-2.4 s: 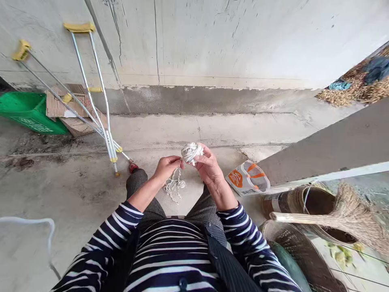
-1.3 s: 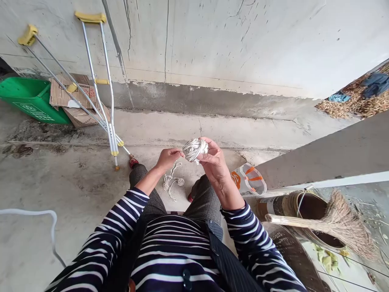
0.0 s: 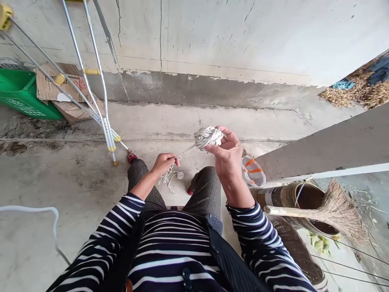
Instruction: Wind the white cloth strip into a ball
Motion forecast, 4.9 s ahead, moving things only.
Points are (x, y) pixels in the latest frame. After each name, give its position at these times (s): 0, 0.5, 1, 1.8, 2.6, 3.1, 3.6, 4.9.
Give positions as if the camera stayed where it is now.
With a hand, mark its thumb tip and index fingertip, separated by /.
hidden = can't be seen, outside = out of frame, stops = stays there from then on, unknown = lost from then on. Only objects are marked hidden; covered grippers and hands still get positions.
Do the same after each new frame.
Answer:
white cloth strip ball: (208, 138) (215, 133) (180, 165) (181, 171) (199, 153) (248, 132) (285, 120) (312, 93)
left hand: (174, 162)/(177, 164) (178, 167)/(180, 172) (171, 154)/(171, 163) (177, 168)/(175, 172) (179, 167)/(179, 172) (173, 162)/(177, 163) (165, 157)/(168, 160) (168, 158)/(170, 160)
right hand: (205, 146)/(218, 131) (207, 139)/(222, 127) (181, 173)/(178, 161) (181, 182)/(182, 164) (200, 157)/(204, 147) (248, 140)/(253, 136) (281, 134)/(288, 124) (305, 117)/(319, 106)

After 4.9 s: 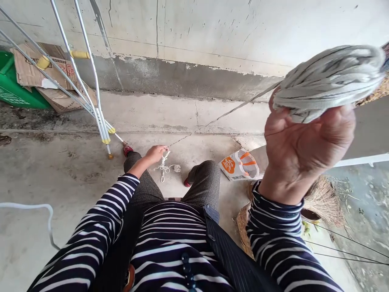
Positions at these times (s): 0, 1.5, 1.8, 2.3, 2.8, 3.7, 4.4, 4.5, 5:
white cloth strip ball: (329, 83) (322, 71) (208, 100) (306, 65) (308, 58) (228, 98) (205, 120) (196, 123) (198, 122)
left hand: (166, 151)/(167, 153) (161, 140)/(163, 138) (199, 120)/(203, 126) (175, 156)/(175, 164) (166, 157)/(169, 155) (182, 157)/(182, 165) (168, 145)/(170, 140) (181, 138)/(181, 134) (187, 137)/(184, 141)
right hand: (319, 108)/(334, 97) (315, 91)/(379, 53) (206, 110)/(216, 91) (293, 76)/(320, 58) (298, 73)/(339, 38) (228, 101)/(231, 100) (208, 124)/(210, 112) (198, 127)/(199, 117) (200, 125)/(202, 117)

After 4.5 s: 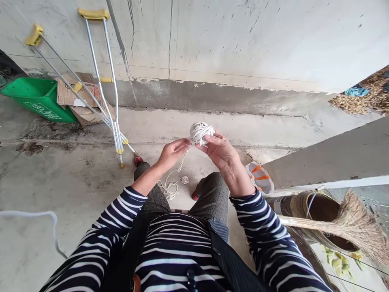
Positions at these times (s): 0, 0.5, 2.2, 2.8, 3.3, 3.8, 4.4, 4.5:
white cloth strip ball: (201, 134) (203, 133) (334, 74) (203, 127) (205, 134) (210, 131) (204, 132) (207, 129)
left hand: (189, 148)/(189, 144) (194, 146)/(192, 151) (166, 163)/(167, 161) (199, 134)/(198, 141) (192, 137)/(194, 146) (182, 145)/(182, 146) (192, 151)/(191, 153) (191, 152)/(191, 152)
right hand: (203, 137)/(205, 128) (205, 135)/(208, 129) (317, 88)/(328, 71) (205, 130)/(207, 121) (209, 135)/(209, 129) (214, 134)/(214, 126) (209, 134)/(209, 129) (213, 132)/(214, 127)

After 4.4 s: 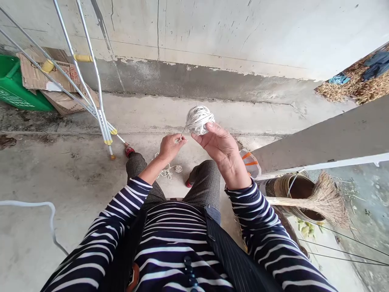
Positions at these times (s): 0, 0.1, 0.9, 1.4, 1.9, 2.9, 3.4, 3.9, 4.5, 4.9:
white cloth strip ball: (200, 120) (203, 117) (221, 109) (223, 110) (226, 107) (205, 131) (207, 134) (201, 137) (200, 134) (192, 134)
left hand: (186, 141)/(185, 143) (185, 142)/(184, 142) (185, 138)/(187, 147) (180, 142)/(178, 150) (176, 154)/(175, 157) (195, 131)/(193, 137) (192, 136)/(190, 141) (191, 140)/(190, 142) (192, 156)/(188, 164) (189, 158)/(186, 167)
right hand: (206, 123)/(206, 116) (211, 120)/(211, 115) (226, 113)/(226, 109) (227, 114)/(227, 110) (229, 114)/(231, 108) (212, 134)/(206, 125) (214, 137)/(208, 125) (210, 140)/(204, 131) (197, 142)/(204, 126) (190, 141)/(189, 127)

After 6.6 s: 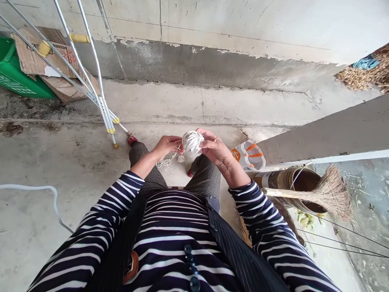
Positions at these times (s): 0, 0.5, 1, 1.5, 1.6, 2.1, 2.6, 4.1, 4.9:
white cloth strip ball: (193, 143) (240, 101) (386, 45) outside outside (311, 9) (190, 78) hidden hidden
left hand: (186, 143)/(186, 145) (175, 137)/(173, 143) (166, 125)/(166, 128) (170, 127)/(170, 128) (170, 131)/(171, 130) (169, 129)/(172, 126) (193, 99)/(190, 109) (173, 122)/(173, 125) (199, 93)/(199, 106)
right hand: (197, 146)/(196, 135) (244, 111)/(244, 96) outside outside unknown

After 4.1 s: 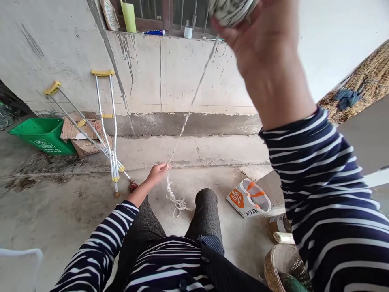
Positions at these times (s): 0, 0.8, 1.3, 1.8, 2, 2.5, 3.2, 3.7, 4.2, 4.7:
white cloth strip ball: (232, 8) (197, 62) (192, 59) (172, 100) (165, 114) (166, 113) (164, 111) (173, 159) (178, 135) (185, 138)
left hand: (171, 165)/(171, 168) (184, 147)/(186, 154) (171, 189)/(173, 193) (171, 184)/(171, 186) (171, 178)/(172, 172) (178, 191)/(181, 199) (177, 148)/(177, 156) (165, 152)/(163, 162) (176, 152)/(174, 162) (177, 166)/(173, 179)
right hand: outside (201, 64)/(210, 54) (199, 60)/(205, 47) unknown

